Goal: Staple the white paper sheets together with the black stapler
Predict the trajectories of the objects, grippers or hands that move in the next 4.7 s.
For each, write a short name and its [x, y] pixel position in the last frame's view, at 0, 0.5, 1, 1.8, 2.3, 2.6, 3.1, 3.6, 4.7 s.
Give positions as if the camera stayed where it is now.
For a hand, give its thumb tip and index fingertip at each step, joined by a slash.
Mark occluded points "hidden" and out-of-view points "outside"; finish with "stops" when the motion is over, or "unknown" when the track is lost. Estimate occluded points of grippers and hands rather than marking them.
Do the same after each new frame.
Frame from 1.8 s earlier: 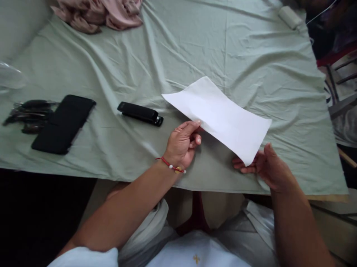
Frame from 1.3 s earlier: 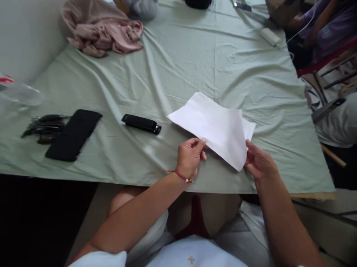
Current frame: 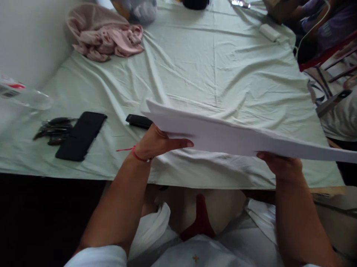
stack of white paper sheets: [231, 138] [219, 141] [226, 113] [216, 122] [212, 122] [211, 119] [212, 120] [212, 119] [232, 120]
black stapler: [141, 122] [141, 122] [141, 122] [141, 122] [146, 122] [149, 122] [149, 125] [148, 124] [141, 123]
left hand: [195, 141]/[189, 125] [185, 130]/[173, 118] [188, 120]/[186, 121] [128, 91]/[155, 109] unknown

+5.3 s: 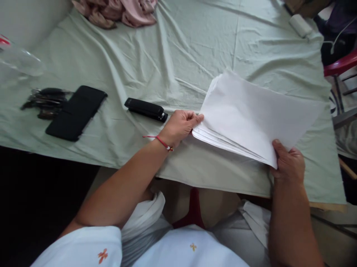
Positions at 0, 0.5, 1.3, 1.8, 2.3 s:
stack of white paper sheets: [252, 119] [253, 118] [262, 110] [259, 106] [254, 112]
left hand: [211, 115]/[194, 126] [205, 117]/[195, 128] [198, 128]/[199, 124] [207, 107]/[200, 113] [200, 120]/[197, 116]
right hand: [273, 139]/[276, 139] [273, 138]/[276, 140] [280, 142]/[285, 138] [275, 150]/[283, 150] [281, 145]/[285, 144]

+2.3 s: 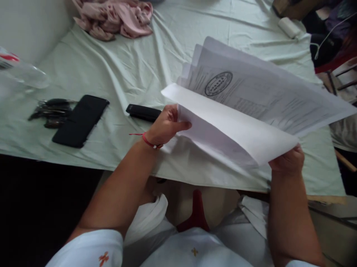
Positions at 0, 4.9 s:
stack of white paper sheets: [248, 111] [221, 142]
left hand: [198, 121]/[195, 118] [191, 121]/[190, 123]

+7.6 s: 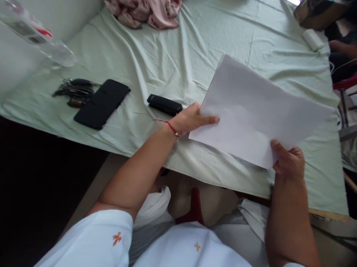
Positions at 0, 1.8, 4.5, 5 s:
stack of white paper sheets: [254, 113] [261, 107] [265, 122] [265, 104]
left hand: [224, 120]/[218, 118] [219, 114]/[201, 125] [216, 122]/[210, 122] [220, 120]/[218, 123]

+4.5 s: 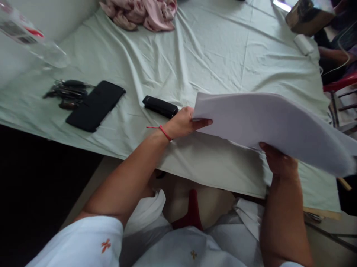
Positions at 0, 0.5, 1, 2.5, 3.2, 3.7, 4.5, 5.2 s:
stack of white paper sheets: [259, 122] [259, 105] [261, 106] [256, 105] [236, 117] [233, 117] stops
black stapler: [161, 107] [161, 107] [161, 107] [161, 107] [161, 107] [168, 112] [170, 113] [171, 118]
left hand: [212, 123]/[206, 123] [215, 122]/[213, 124] [214, 130]/[201, 131] [203, 112]/[207, 91] [161, 88]/[162, 92] [176, 103]/[176, 108] [178, 106]/[176, 109] [188, 100]/[184, 95]

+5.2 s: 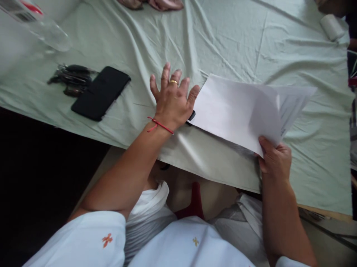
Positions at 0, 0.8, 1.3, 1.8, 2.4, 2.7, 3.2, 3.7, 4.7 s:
stack of white paper sheets: [244, 113] [261, 114] [263, 119] [287, 121] [272, 122] [278, 121] [284, 124] [289, 119] [286, 111]
left hand: [198, 90]/[193, 84] [240, 143]/[238, 144] [233, 108]/[232, 108] [232, 108]/[226, 111] [233, 118]/[220, 115] [230, 113]/[215, 117] [235, 113]/[219, 119] [237, 115]/[221, 112] [225, 118]/[218, 107]
right hand: [259, 136]/[262, 137] [271, 137]/[276, 140] [274, 142]/[279, 144] [299, 147]/[306, 152] [288, 142]/[288, 139] [294, 139]/[295, 137] [302, 139]/[298, 139] [313, 141]/[309, 138] [292, 148]/[296, 149]

